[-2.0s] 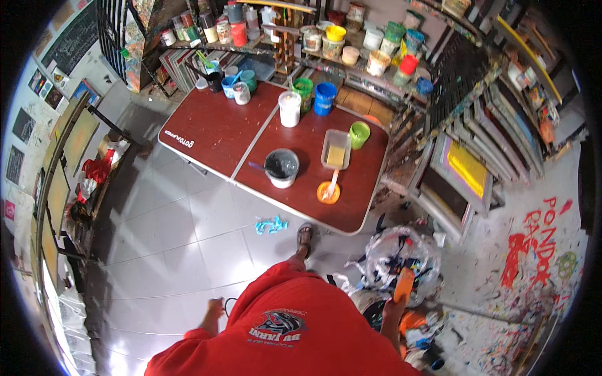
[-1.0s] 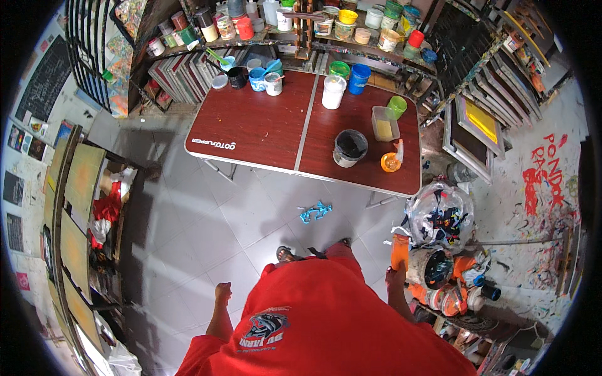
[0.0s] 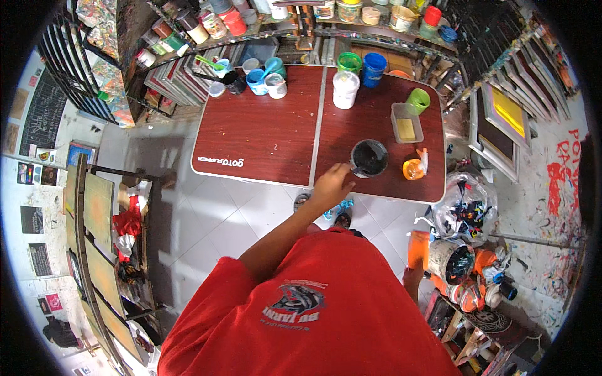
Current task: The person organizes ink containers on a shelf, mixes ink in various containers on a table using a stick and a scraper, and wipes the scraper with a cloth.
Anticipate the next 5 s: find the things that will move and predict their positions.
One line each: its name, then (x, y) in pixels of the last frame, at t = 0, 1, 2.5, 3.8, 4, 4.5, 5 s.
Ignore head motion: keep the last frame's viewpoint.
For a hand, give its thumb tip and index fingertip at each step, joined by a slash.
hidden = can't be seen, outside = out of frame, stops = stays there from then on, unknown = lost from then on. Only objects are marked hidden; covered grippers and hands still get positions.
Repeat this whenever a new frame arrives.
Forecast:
orange plastic scraper: (419, 249) (418, 262) (367, 268) (390, 270) (379, 283) (360, 287) (370, 253)
small white cup with pink stick: (276, 86) (276, 86) (280, 85) (304, 94) stops
blue ink cup: (257, 82) (257, 82) (257, 82) (263, 84) (263, 82) (261, 94) (258, 127)
blue mixing stick: (268, 70) (268, 70) (268, 70) (280, 80) (280, 78) (280, 94) (274, 138)
left hand: (352, 184)/(352, 167) (372, 157)/(370, 154) (288, 101)/(277, 87) (269, 97)/(255, 88) (272, 94)/(259, 84) (271, 105)/(256, 93) (253, 152)/(238, 127)
right hand: (414, 261)/(416, 259) (419, 272)/(418, 268) (362, 283)/(368, 278) (382, 286)/(386, 281) (371, 296)/(374, 292) (355, 298)/(357, 294) (369, 266)/(371, 261)

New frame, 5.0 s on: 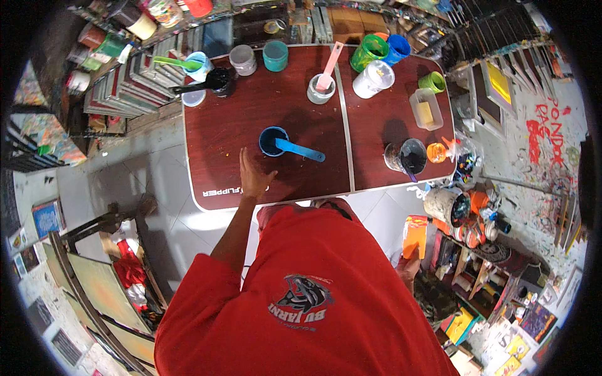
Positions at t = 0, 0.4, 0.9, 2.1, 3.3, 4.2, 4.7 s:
orange plastic scraper: (415, 237) (411, 218) (399, 216) (393, 195) (411, 295) (442, 285) (471, 260)
orange spray bottle: (438, 151) (438, 151) (438, 151) (438, 151) (438, 151) (438, 151) (427, 146)
blue mixing stick: (300, 150) (294, 145) (260, 130) (246, 140) (261, 150) stops
left hand: (276, 172)/(248, 147) (316, 155)/(315, 138) (256, 123)/(255, 115) (214, 136)/(213, 131) (348, 215)/(345, 208) (433, 197)/(427, 189) (433, 146)/(424, 125)
right hand: (418, 249)/(416, 243) (417, 226)/(416, 221) (406, 225)/(406, 218) (403, 206)/(401, 197) (409, 304)/(408, 299) (441, 292)/(439, 289) (471, 268)/(469, 264)

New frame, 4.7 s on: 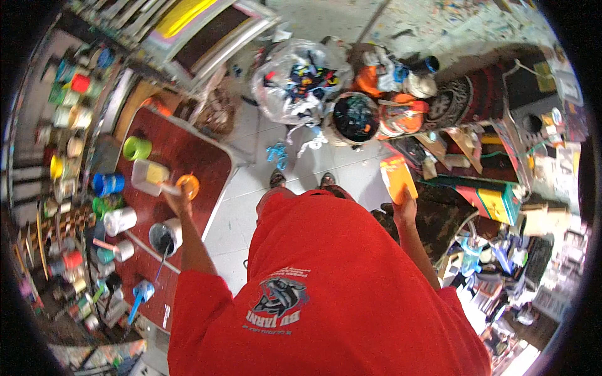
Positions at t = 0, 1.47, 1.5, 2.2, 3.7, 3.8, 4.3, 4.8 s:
orange plastic scraper: (398, 180) (397, 119) (397, 119) (399, 113) (411, 109) (411, 108) (409, 109) (409, 104)
orange spray bottle: (185, 187) (379, 131) (380, 130) (379, 134) (383, 115) (385, 113) (400, 107) (390, 116)
left hand: (186, 182)/(165, 181) (391, 121)/(383, 117) (393, 120)/(385, 116) (391, 125)/(379, 120) (386, 105)/(379, 107) (389, 105)/(382, 106) (405, 104)/(387, 103) (389, 112)/(380, 105)
right hand: (407, 190)/(403, 184) (406, 124)/(402, 122) (405, 124)/(401, 122) (408, 120)/(404, 117) (422, 122)/(418, 112) (422, 122)/(418, 112) (421, 122)/(417, 113) (422, 119)/(417, 108)

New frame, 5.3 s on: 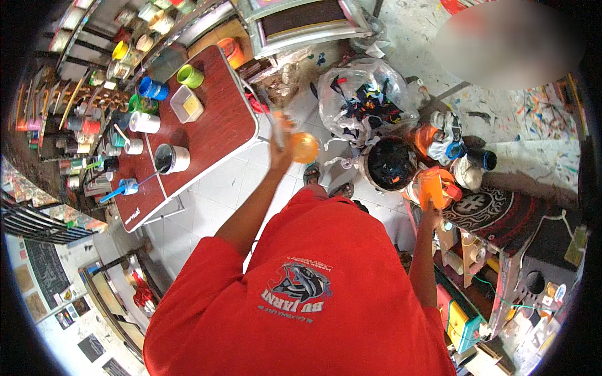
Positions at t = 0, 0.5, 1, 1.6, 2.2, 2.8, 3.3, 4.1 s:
orange plastic scraper: (432, 188) (416, 187) (406, 184) (406, 188) (409, 204) (406, 186) (406, 187) (409, 194)
orange spray bottle: (298, 145) (213, 147) stops
small teal-stained blue cup: (455, 150) (455, 150) (455, 150) (461, 150) (451, 148) (457, 148) (492, 154) (494, 164)
left hand: (288, 130)/(288, 121) (196, 140)/(185, 141) (227, 150)/(217, 154) (456, 160)/(470, 139) (476, 169)/(481, 149) (443, 154)/(462, 149) (485, 162)/(498, 144) (441, 129)/(430, 127)
right hand: (431, 198)/(432, 197) (419, 193)/(419, 194) (405, 192)/(405, 192) (407, 194)/(405, 197) (409, 202)/(406, 205) (408, 193)/(405, 197) (408, 196)/(406, 198) (411, 201)/(408, 203)

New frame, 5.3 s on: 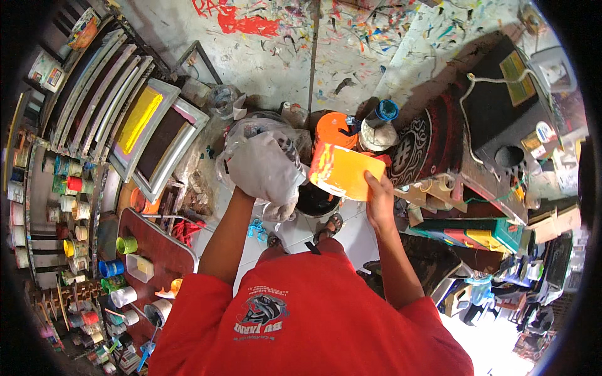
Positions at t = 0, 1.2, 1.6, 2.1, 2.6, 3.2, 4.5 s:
orange plastic scraper: (346, 172) (292, 164) (285, 169) (292, 175) (279, 189) (299, 181) (182, 85)
white cloth with black print: (267, 169) (246, 184) (251, 178) (267, 199) (247, 183) (263, 194) (218, 210)
left hand: (280, 158)/(281, 146) (277, 159)/(268, 156) (260, 156)/(256, 155) (262, 157)/(267, 158) (245, 152)/(253, 152) (272, 186)/(271, 170) (181, 125)/(193, 129)
right hand: (369, 173)/(363, 166) (308, 175)/(303, 169) (292, 188)/(289, 189) (306, 181)/(300, 180) (293, 199)/(289, 200) (314, 182)/(304, 183) (315, 197)/(309, 198)

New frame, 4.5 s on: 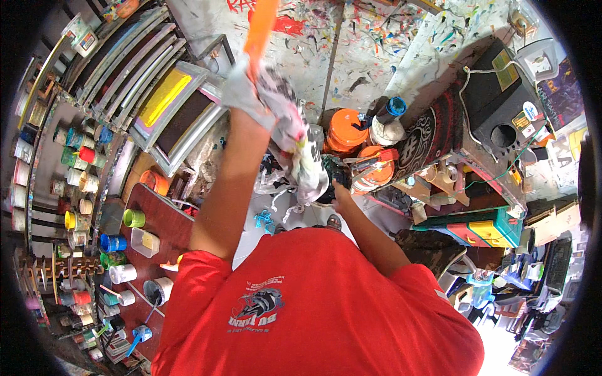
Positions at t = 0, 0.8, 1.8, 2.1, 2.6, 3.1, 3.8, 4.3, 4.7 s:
orange plastic scraper: (261, 33) (277, 95) (290, 89) (288, 98) (273, 92) (273, 101) (294, 115) (267, 101) (256, 99)
white cloth with black print: (278, 122) (281, 147) (301, 131) (309, 137) (302, 130) (304, 128) (303, 136) (297, 114) (286, 131)
left hand: (252, 62)/(261, 68) (275, 131)/(273, 131) (301, 113)/(295, 114) (302, 124)/(300, 121) (303, 129)/(294, 122) (299, 137)/(294, 127) (304, 159)/(300, 145) (288, 158)/(284, 149) (276, 153)/(266, 137)
right hand: (331, 173)/(325, 177) (303, 142)/(302, 129) (323, 123)/(321, 123) (309, 136)/(306, 117) (319, 125)/(317, 114) (296, 111)/(307, 98) (311, 95)/(309, 87) (294, 112)/(290, 97) (282, 137)/(287, 122)

